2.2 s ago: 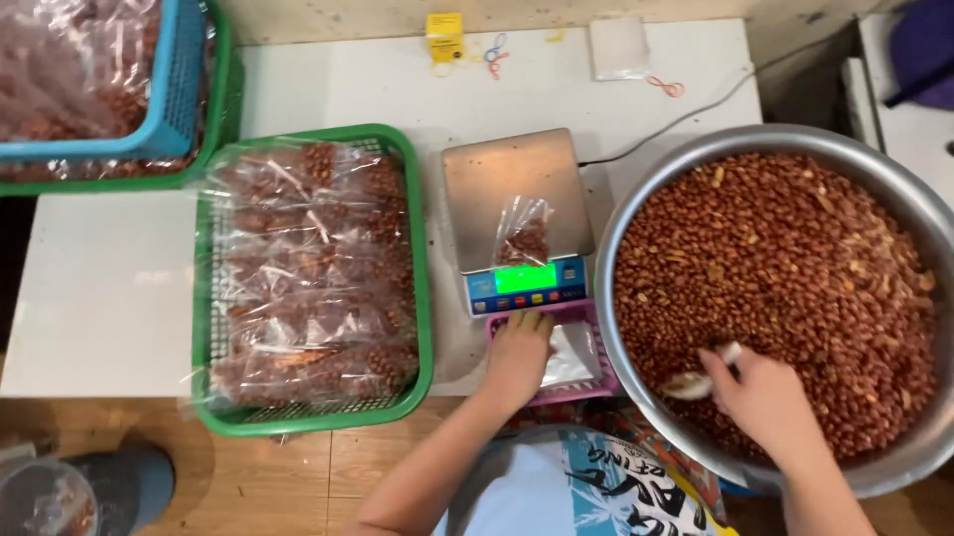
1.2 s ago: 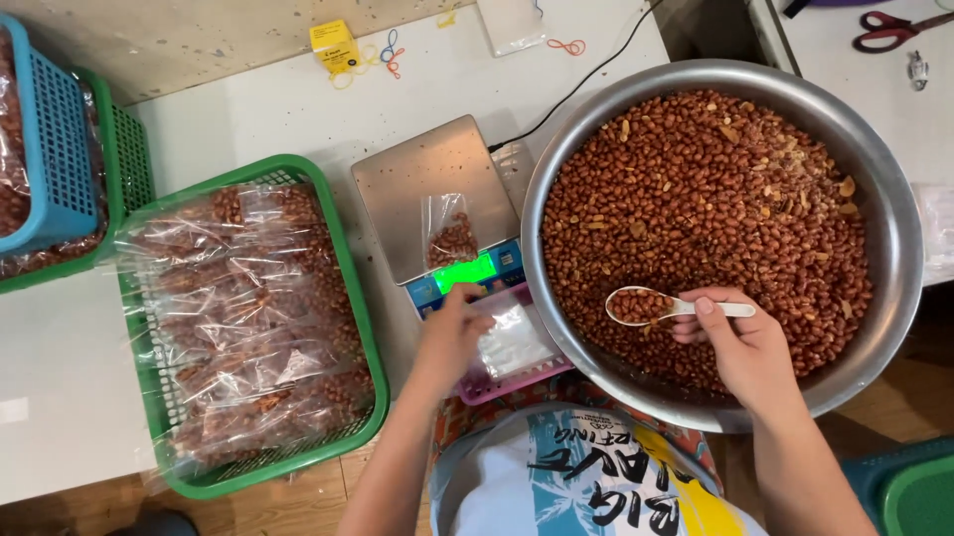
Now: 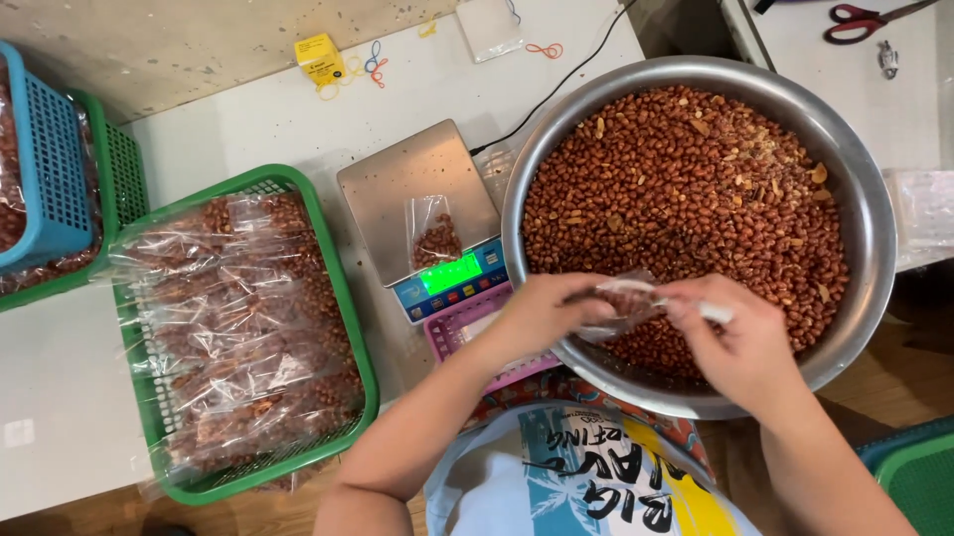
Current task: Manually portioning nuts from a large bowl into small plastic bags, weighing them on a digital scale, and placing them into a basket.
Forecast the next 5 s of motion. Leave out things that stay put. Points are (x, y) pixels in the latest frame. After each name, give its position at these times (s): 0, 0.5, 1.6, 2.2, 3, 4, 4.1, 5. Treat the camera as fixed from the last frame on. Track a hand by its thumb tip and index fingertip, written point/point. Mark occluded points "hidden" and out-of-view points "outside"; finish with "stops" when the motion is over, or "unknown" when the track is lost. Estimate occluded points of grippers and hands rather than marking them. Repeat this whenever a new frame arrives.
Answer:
white plastic spoon: (663, 302) (708, 275) (694, 296) (723, 271) (610, 320) (712, 282) (723, 273) (666, 301)
small clear plastic nut bag: (434, 235) (434, 235) (577, 278) (615, 315) (433, 234) (433, 234) (433, 234) (249, 216)
small clear plastic nut bag: (622, 304) (472, 233) (432, 233) (432, 233) (414, 172) (619, 309) (582, 292) (455, 233)
left hand: (605, 311)/(620, 296) (457, 216)/(475, 222) (584, 320)/(576, 249) (626, 330)/(628, 282) (394, 181)/(346, 141) (631, 348)/(626, 282) (584, 291)/(594, 272) (246, 219)/(227, 207)
right hand: (675, 304)/(658, 296) (738, 298)/(735, 286) (727, 302)/(717, 295) (755, 311)/(750, 297) (625, 319)/(616, 313) (733, 321)/(733, 311) (753, 311)/(751, 297) (688, 317)/(687, 300)

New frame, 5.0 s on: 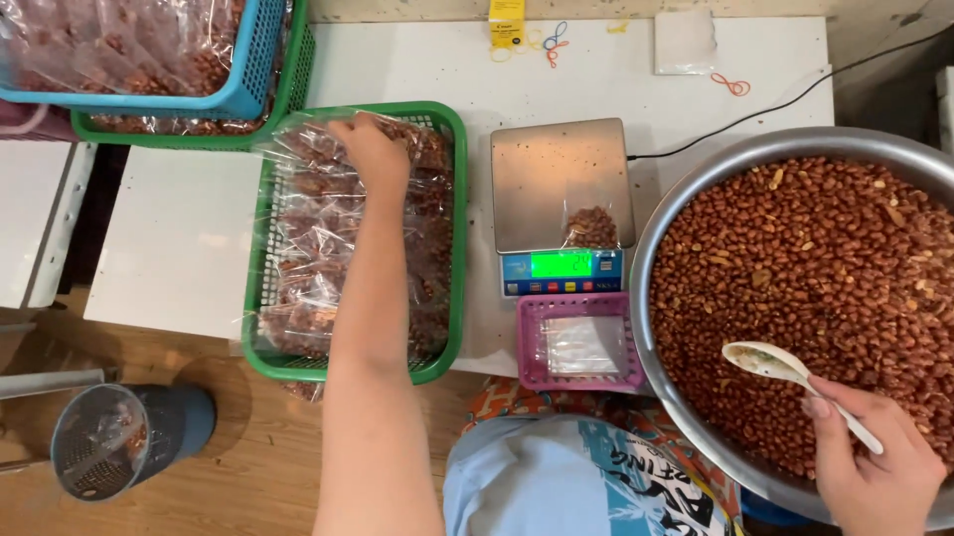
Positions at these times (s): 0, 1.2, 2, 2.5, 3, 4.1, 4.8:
white plastic spoon: (794, 374) (788, 377) (798, 405) (754, 410) (723, 341) (764, 358) (788, 381)
small clear plastic nut bag: hidden hidden hidden hidden hidden (725, 346) (565, 174)
left hand: (394, 145)/(384, 127) (394, 146)/(383, 117) (395, 127)/(382, 109) (576, 349)/(579, 323) (564, 340)/(569, 339) (737, 393)/(751, 334) (578, 170)/(564, 160)
right hand: (816, 398)/(820, 381) (812, 393)/(815, 376) (817, 413)/(825, 405) (753, 391)/(772, 421) (757, 341)/(741, 337) (771, 395)/(764, 368) (824, 405)/(815, 393)

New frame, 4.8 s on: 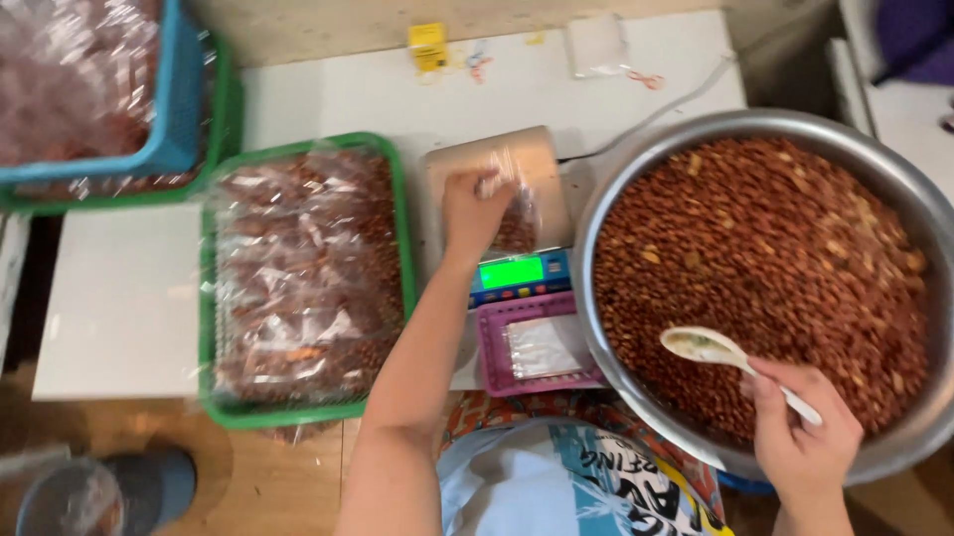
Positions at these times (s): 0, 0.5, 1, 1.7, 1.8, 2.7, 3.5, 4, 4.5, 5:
white plastic spoon: (730, 357) (718, 333) (738, 373) (668, 320) (669, 319) (726, 332) (799, 329) (723, 341) (723, 361) (667, 354)
small clear plastic nut bag: (514, 228) (222, 247) (232, 231) (245, 230) stops
small clear plastic nut bag: (504, 186) (514, 226) (514, 226) (514, 226) (514, 226) (514, 226) (514, 226) (337, 167) (248, 217) (278, 237)
small clear plastic nut bag: hidden hidden hidden hidden hidden (620, 336) (555, 224) (500, 235) stops
left hand: (514, 181)/(500, 172) (238, 243)/(232, 238) (257, 223)/(226, 221) (546, 326)/(538, 325) (543, 327)/(539, 325) (596, 345)/(591, 339) (556, 228)/(557, 227) (327, 200)/(343, 169) (271, 220)/(229, 205) (550, 352)/(544, 330)
right hand: (764, 376)/(756, 364) (730, 346)/(740, 331) (745, 356)/(767, 362) (681, 314)/(670, 312) (688, 317)/(675, 315) (773, 333)/(750, 328) (847, 365)/(835, 348) (750, 349)/(747, 344) (742, 351)/(760, 349) (672, 336)/(676, 349)

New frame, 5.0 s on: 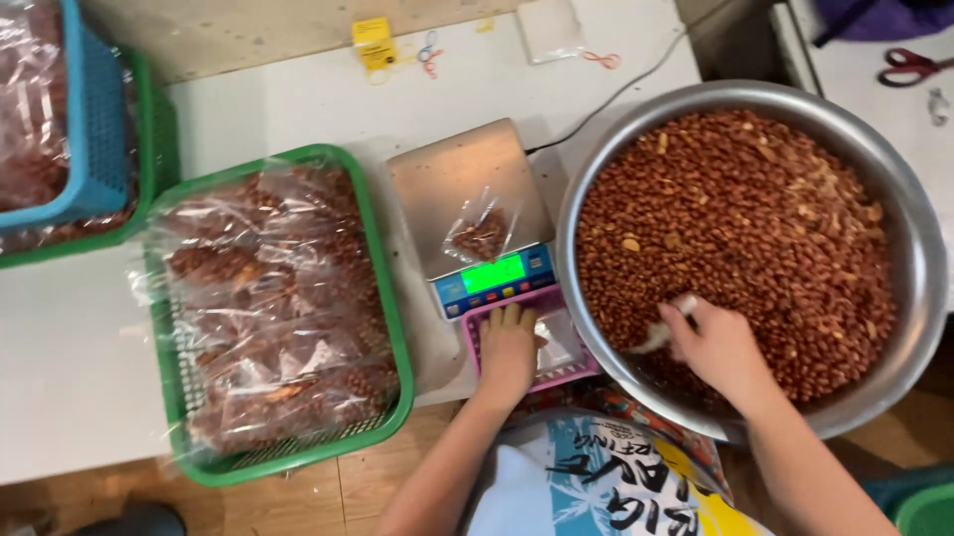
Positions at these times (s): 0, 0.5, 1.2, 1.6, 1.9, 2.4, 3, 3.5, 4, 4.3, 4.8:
white plastic spoon: (662, 331) (670, 313) (673, 319) (676, 321) (738, 316) (740, 315) (658, 333) (677, 347) (688, 368) (698, 362) (696, 367)
small clear plastic nut bag: (481, 232) (481, 232) (481, 232) (481, 232) (481, 232) (481, 232) (439, 155) (637, 289) (654, 326) (651, 332) (660, 337)
small clear plastic nut bag: hidden hidden hidden (517, 304) (627, 316) (667, 316) (490, 228) stops
left hand: (543, 344)/(534, 322) (527, 339)/(517, 323) (504, 327)/(517, 313) (509, 306)/(512, 306) (602, 308)/(594, 317) (676, 330)/(675, 296) (445, 170)/(450, 172) (648, 309)/(624, 264) (664, 320)/(667, 305) (660, 323)/(670, 310) (662, 338)/(679, 300)
right hand: (665, 312)/(669, 324) (701, 302)/(686, 303) (707, 313)/(689, 311) (711, 315)/(693, 314) (788, 321)/(763, 314) (748, 355)/(747, 346) (673, 337)/(664, 330) (693, 339)/(693, 335) (693, 351)/(677, 326) stops

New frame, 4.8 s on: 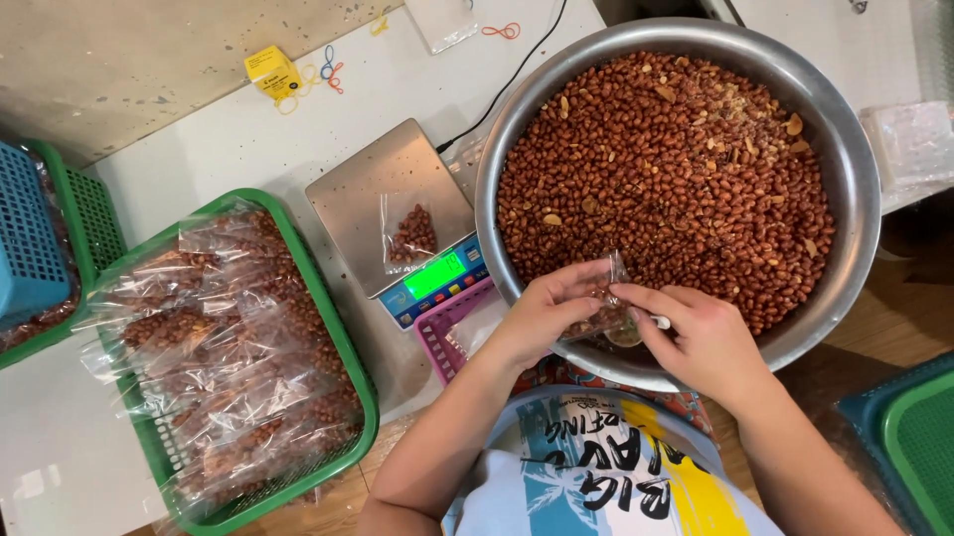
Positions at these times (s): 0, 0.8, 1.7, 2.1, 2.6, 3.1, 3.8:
white plastic spoon: (635, 328) (646, 323) (646, 315) (645, 296) (632, 294) (647, 291) (607, 287)
small clear plastic nut bag: (601, 304) (594, 313) (406, 219) (413, 249) stops
small clear plastic nut bag: (410, 231) (410, 231) (410, 231) (167, 286) (151, 347) (149, 326) (179, 317)
left hand: (602, 304)/(613, 261) (608, 277)/(617, 287) (403, 204)/(409, 205) (180, 302)/(182, 259) (147, 358)/(115, 348) (117, 349)/(83, 315) (495, 325)/(486, 309)
right hand: (634, 310)/(613, 289) (645, 305)/(624, 279) (651, 309)/(642, 265) (655, 300)/(644, 280) (649, 302)/(640, 292) (662, 299)/(657, 285) (604, 267)/(604, 279)

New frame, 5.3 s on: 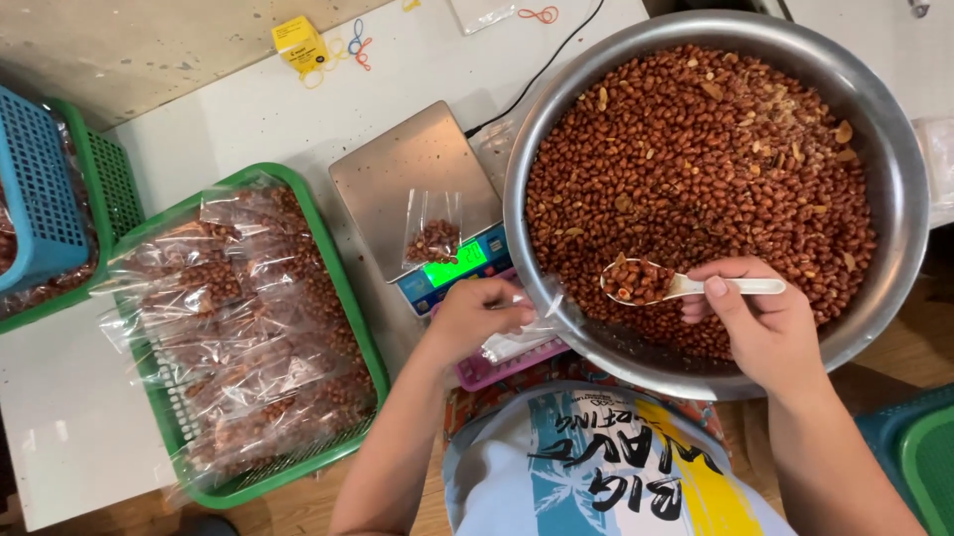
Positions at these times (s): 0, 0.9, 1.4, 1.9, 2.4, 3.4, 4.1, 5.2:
white plastic spoon: (678, 284) (756, 268) (665, 294) (654, 327) (642, 341) (647, 337) (666, 322) (629, 300)
small clear plastic nut bag: (434, 235) (434, 235) (370, 172) (596, 281) (612, 291) (621, 301) (621, 312) (421, 232)
small clear plastic nut bag: (540, 308) (475, 240) (433, 236) (433, 236) (433, 236) (433, 236) (433, 236) (355, 172)
left hand: (532, 316)/(528, 309) (476, 228)/(476, 226) (356, 191)/(352, 183) (604, 292)/(600, 251) (620, 317)/(627, 272) (621, 302)/(635, 281) (620, 290)/(641, 289) (338, 175)/(282, 151)
right hand: (714, 286)/(694, 278) (792, 305)/(779, 288) (687, 311)/(679, 301) (658, 315)/(650, 304) (643, 329)/(625, 318) (644, 324)/(628, 313) (669, 317)/(651, 277) (638, 308)/(624, 299)

